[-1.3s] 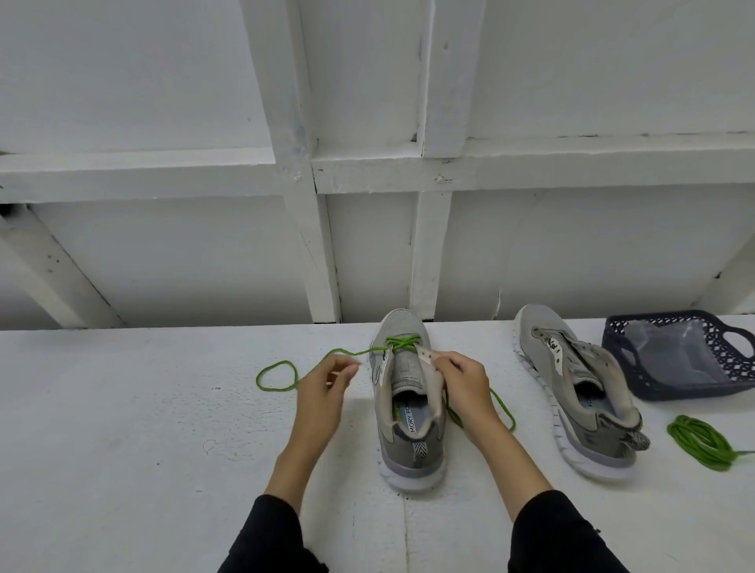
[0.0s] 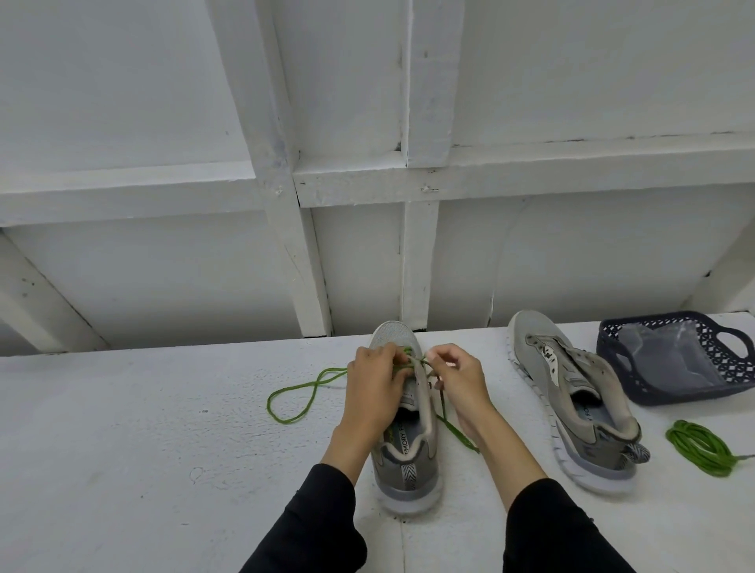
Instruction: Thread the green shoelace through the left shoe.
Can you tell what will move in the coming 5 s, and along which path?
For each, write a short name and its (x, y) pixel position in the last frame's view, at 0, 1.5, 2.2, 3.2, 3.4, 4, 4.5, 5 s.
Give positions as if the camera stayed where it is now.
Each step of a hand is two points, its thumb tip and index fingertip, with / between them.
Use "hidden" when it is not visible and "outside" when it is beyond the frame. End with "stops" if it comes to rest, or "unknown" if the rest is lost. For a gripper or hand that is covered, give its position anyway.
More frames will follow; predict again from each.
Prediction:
green shoelace: (407, 354) (396, 357) (398, 359) (401, 360) (402, 360) (406, 360) (426, 354) (404, 358)
left hand: (408, 364)/(406, 359) (374, 393)/(372, 352) (372, 398)/(382, 357) (388, 384)/(387, 365) (388, 380)/(389, 364) (399, 379)/(394, 358) (429, 361)/(434, 367) (388, 336)/(396, 337)
right hand: (430, 353)/(425, 359) (424, 363)/(433, 382) (434, 359)/(433, 377) (447, 421)/(462, 414) (459, 397)/(465, 395) (449, 331)/(448, 333) (443, 334)/(446, 332) (458, 341)/(463, 336)

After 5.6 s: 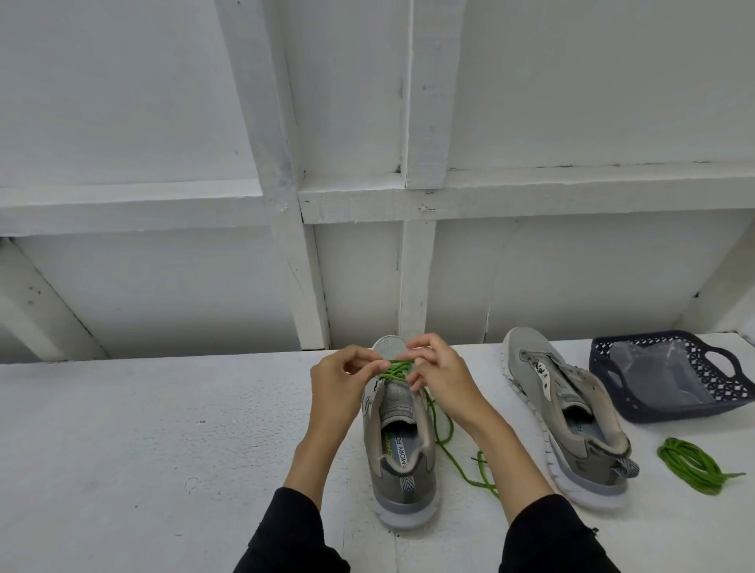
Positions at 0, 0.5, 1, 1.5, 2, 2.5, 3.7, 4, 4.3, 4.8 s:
left hand: (389, 361)/(383, 361) (379, 381)/(382, 382) (363, 392)/(380, 396) (345, 369)/(352, 373) (342, 370)/(350, 386) (344, 376)/(349, 396) (331, 389)/(339, 398) (312, 397)/(312, 390) (311, 448)/(339, 457) (340, 409)/(344, 410)
right hand: (418, 359)/(405, 348) (400, 357)/(397, 358) (380, 378)/(379, 380) (389, 376)/(392, 376) (411, 367)/(409, 366) (414, 370)/(413, 369) (427, 382)/(424, 389) (424, 376)/(420, 377) (409, 379)/(411, 383) (428, 393)/(421, 403)

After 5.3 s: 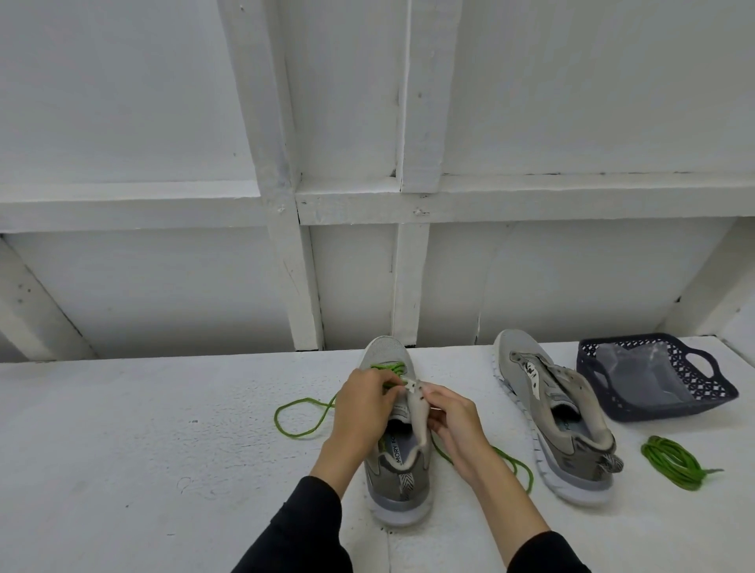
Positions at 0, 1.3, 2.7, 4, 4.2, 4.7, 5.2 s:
left hand: (400, 379)/(403, 377) (378, 405)/(377, 384) (372, 403)/(377, 379) (308, 325)/(321, 342) (366, 346)/(372, 364) (350, 360)/(360, 376) (355, 371)/(353, 376)
right hand: (424, 393)/(412, 386) (431, 366)/(431, 383) (435, 406)/(432, 441) (463, 381)/(445, 381) (426, 356)/(419, 326) (476, 327)/(464, 338) (459, 373)/(454, 360)

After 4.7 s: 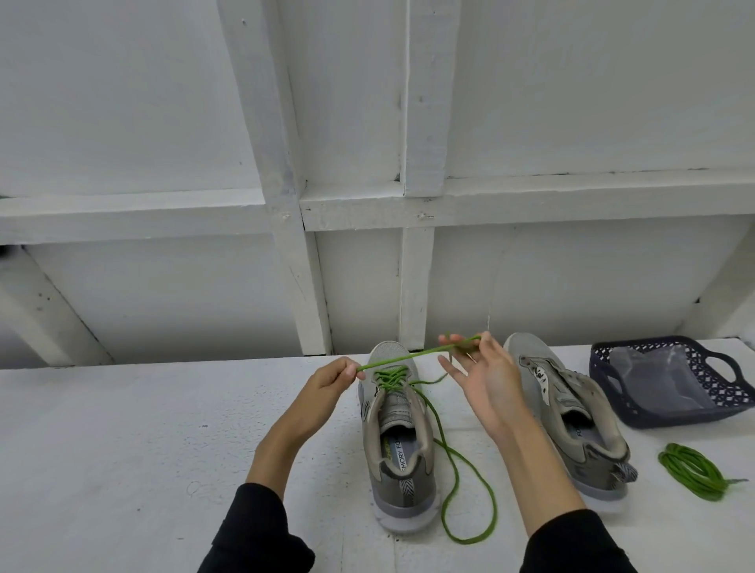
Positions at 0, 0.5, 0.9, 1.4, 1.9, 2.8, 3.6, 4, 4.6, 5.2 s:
left hand: (355, 365)/(365, 382) (361, 376)/(358, 381) (386, 382)/(389, 387) (362, 403)/(374, 408) (369, 397)/(378, 403) (305, 383)/(315, 387) (347, 372)/(355, 388) (351, 388)/(352, 382) (308, 396)/(319, 407) (351, 420)/(353, 414)
right hand: (482, 331)/(469, 343) (466, 378)/(461, 365) (410, 367)/(405, 370) (387, 382)/(384, 386) (379, 386)/(380, 390) (403, 385)/(397, 373) (405, 402)/(422, 399) (401, 396)/(415, 389) (430, 392)/(426, 402) (406, 389)/(409, 392)

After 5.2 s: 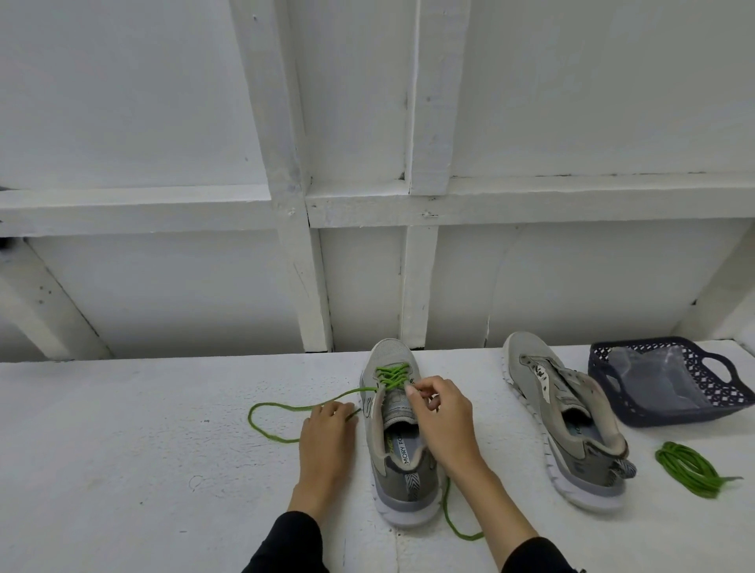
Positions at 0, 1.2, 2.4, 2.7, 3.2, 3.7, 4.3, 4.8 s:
left hand: (352, 417)/(354, 410) (412, 382)/(416, 383) (387, 404)/(376, 402) (381, 406)/(383, 378) (378, 401)/(381, 377) (373, 404)/(379, 383) (386, 393)/(382, 398) (376, 394)/(381, 407)
right hand: (409, 385)/(411, 388) (428, 387)/(418, 401) (453, 396)/(445, 411) (491, 352)/(484, 368) (502, 355)/(500, 369) (451, 439)/(451, 436) (475, 411)/(481, 410) (411, 370)/(407, 371)

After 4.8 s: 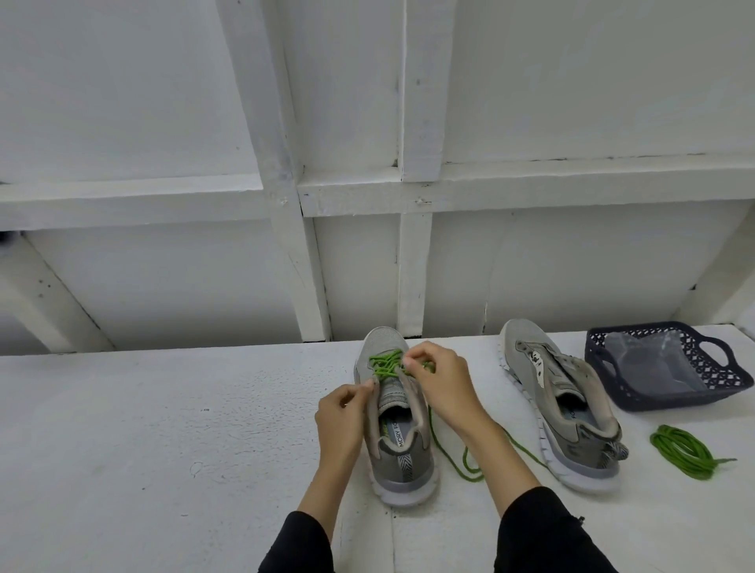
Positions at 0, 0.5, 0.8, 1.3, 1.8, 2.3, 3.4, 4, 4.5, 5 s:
green shoelace: (387, 363) (380, 361) (379, 363) (362, 366) (384, 364) (377, 364) (387, 365) stops
grey sneaker: (395, 416) (394, 417) (394, 417) (374, 414) (392, 416) (388, 416) (395, 417) stops
left hand: (371, 380)/(377, 394) (371, 388)/(374, 391) (363, 382)/(369, 387) (329, 370)/(335, 385) (329, 370)/(347, 385) (336, 372)/(332, 385) (348, 389)/(349, 399) (357, 430)/(355, 433) (347, 400)/(351, 403) (404, 379)/(406, 381)
right hand: (406, 357)/(402, 358) (375, 371)/(375, 373) (378, 372)/(377, 369) (442, 332)/(448, 338) (445, 327)/(449, 338) (433, 367)/(424, 374) (449, 383)/(452, 401) (425, 367)/(422, 371) (417, 377)/(414, 390) (421, 379)/(415, 385)

